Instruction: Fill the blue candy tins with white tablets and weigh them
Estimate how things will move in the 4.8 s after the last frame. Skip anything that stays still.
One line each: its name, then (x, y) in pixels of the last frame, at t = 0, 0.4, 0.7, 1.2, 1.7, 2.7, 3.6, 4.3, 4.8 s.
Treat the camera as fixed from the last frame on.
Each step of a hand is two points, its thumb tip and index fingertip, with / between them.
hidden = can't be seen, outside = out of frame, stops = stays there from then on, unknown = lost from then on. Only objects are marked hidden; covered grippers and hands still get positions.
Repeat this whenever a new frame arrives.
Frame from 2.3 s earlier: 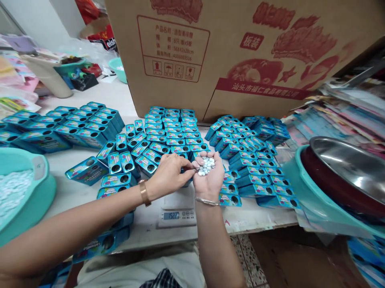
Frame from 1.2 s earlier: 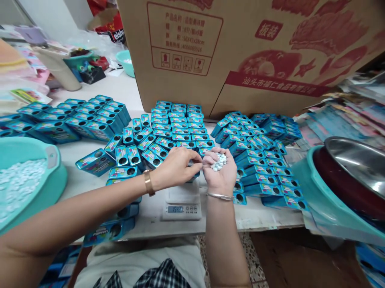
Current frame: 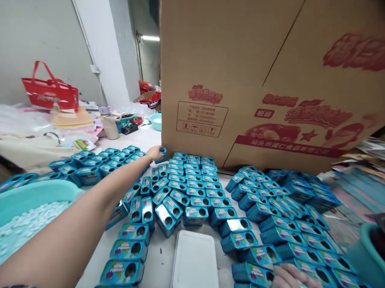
blue candy tin: (122, 272) (122, 272) (122, 272) (122, 272) (149, 279) (202, 250) (207, 249) (202, 250) (202, 250)
handful of white tablets: hidden outside outside outside outside outside (231, 241) outside outside
left hand: (169, 151)/(168, 148) (171, 152)/(170, 146) outside/(130, 270) outside outside outside (212, 265)/(216, 237) (169, 241)/(173, 214) (194, 246)/(197, 240)

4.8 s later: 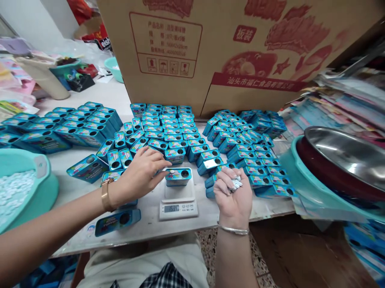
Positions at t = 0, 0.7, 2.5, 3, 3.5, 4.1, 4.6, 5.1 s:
blue candy tin: (178, 175) hidden (168, 149) (135, 108) (136, 112) stops
blue candy tin: (117, 222) (117, 222) (117, 222) (117, 222) (117, 222) (140, 221) (177, 177) (177, 177)
handful of white tablets: (236, 183) (208, 168) (228, 174) (229, 176) (230, 178) (223, 191) (220, 185) (214, 175)
left hand: (169, 172)/(172, 169) (195, 170)/(196, 168) (162, 155)/(165, 143) (137, 106)/(136, 101) (116, 167)/(120, 144) (134, 226)/(149, 210) (170, 182)/(140, 139) unknown
right hand: (238, 169)/(240, 177) (216, 156)/(215, 161) (228, 164)/(235, 163) unknown

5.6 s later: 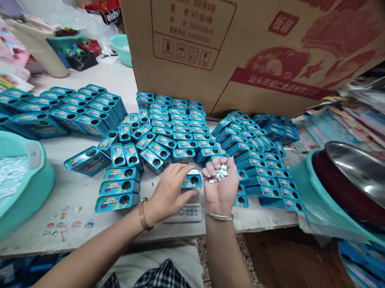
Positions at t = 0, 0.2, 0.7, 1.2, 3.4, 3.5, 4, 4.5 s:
blue candy tin: (190, 182) (190, 181) (190, 181) (190, 181) (130, 102) hidden hidden hidden
blue candy tin: (116, 202) (116, 202) (116, 202) (116, 202) (116, 202) (116, 202) (122, 229) (187, 190)
handful of white tablets: (219, 173) (217, 171) (218, 172) (218, 172) (252, 191) (244, 190) (245, 206) (245, 198)
left hand: (195, 191)/(197, 169) (196, 187)/(197, 174) (195, 187)/(199, 174) (197, 189)/(199, 172) (124, 111)/(124, 102) (120, 163)/(118, 134) (110, 235)/(127, 220) (190, 195)/(182, 158)
right hand: (231, 157)/(225, 164) (230, 153)/(222, 162) (231, 153)/(221, 164) (229, 154)/(222, 164) (247, 174)/(252, 182) (242, 175)/(248, 183) (243, 188)/(249, 198) (249, 181)/(249, 189)

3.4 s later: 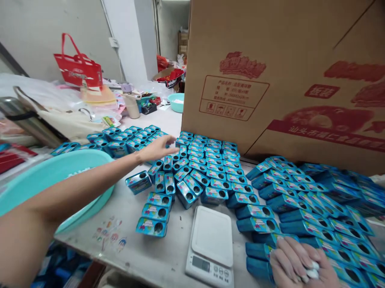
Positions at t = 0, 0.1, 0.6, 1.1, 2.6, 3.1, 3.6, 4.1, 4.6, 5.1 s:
blue candy tin: (151, 227) (151, 227) (154, 258) (224, 238) (221, 227) (230, 236) (230, 236) (230, 236) (223, 232) (172, 134)
handful of white tablets: (312, 271) (299, 266) outside (301, 278) (251, 227) (255, 234) (283, 242) (301, 259) (286, 250) (302, 264)
left hand: (176, 150)/(176, 142) (167, 191)/(169, 167) (143, 261)/(161, 250) (225, 245)/(221, 201) (223, 238)/(226, 209) (241, 241)/(242, 239) (228, 236)/(230, 216) (203, 230)/(209, 214) (214, 240)/(223, 222) (174, 134)/(171, 130)
right hand: (301, 243)/(311, 258) (293, 242)/(304, 257) (296, 261)/(309, 281) (305, 254)/(306, 267) (266, 208)/(255, 218) (271, 214)/(259, 224) (285, 223)/(289, 237) (302, 237)/(309, 254) (289, 233)/(296, 248) (297, 245)/(309, 257)

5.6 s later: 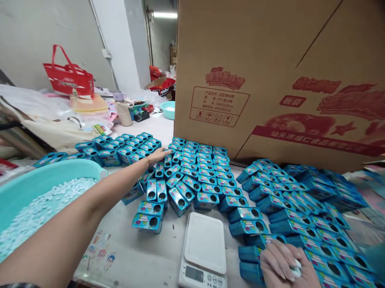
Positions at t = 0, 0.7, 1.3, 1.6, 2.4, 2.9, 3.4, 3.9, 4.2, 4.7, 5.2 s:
blue candy tin: (147, 222) (148, 237) (216, 237) (214, 234) (214, 234) (212, 234) (226, 240) (223, 231) (226, 237) (216, 230) (218, 233)
handful of white tablets: (296, 270) (271, 274) (271, 272) (267, 258) (255, 231) (255, 245) (237, 246) (234, 240) (236, 242) (277, 260) (275, 261)
left hand: (173, 152)/(171, 150) (138, 246)/(150, 226) (219, 248)/(221, 216) (161, 237)/(145, 203) (208, 249)/(205, 210) (210, 242)/(211, 225) (222, 242)/(233, 235) (217, 238)/(225, 231) (220, 241)/(230, 232) (219, 242)/(215, 220) (177, 228)/(177, 199)
right hand: (286, 246)/(299, 260) (267, 250)/(279, 265) (276, 248)/(277, 257) (273, 237)/(272, 246) (261, 213)/(257, 222) (266, 232)/(264, 237) (245, 230)/(244, 233) (243, 227)/(242, 231) (243, 228)/(243, 231) (286, 241)/(285, 251) (287, 243)/(285, 252)

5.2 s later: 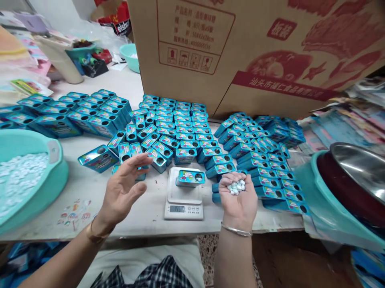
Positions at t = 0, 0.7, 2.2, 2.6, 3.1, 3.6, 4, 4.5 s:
blue candy tin: (191, 178) (191, 178) (136, 188) (135, 184) (93, 199) (96, 181) (99, 167) (99, 167)
blue candy tin: (120, 170) (120, 170) (120, 170) (120, 170) (120, 170) (120, 170) (136, 188) (189, 181)
handful of white tablets: (236, 187) (234, 184) (221, 181) (219, 182) (220, 183) (224, 184) (225, 185) (238, 188)
left hand: (147, 181)/(146, 156) (190, 189)/(189, 164) (129, 194)/(138, 183) (128, 193)/(133, 189) (81, 207)/(84, 208) (112, 175)/(107, 161) (134, 193)/(134, 181) (177, 188)/(160, 150)
right hand: (247, 173)/(244, 179) (243, 169)/(241, 176) (224, 172)/(228, 171) (221, 176)/(227, 173) (221, 175)/(226, 173) (227, 174)/(230, 174) (230, 173)/(233, 175) (249, 174)/(247, 180)

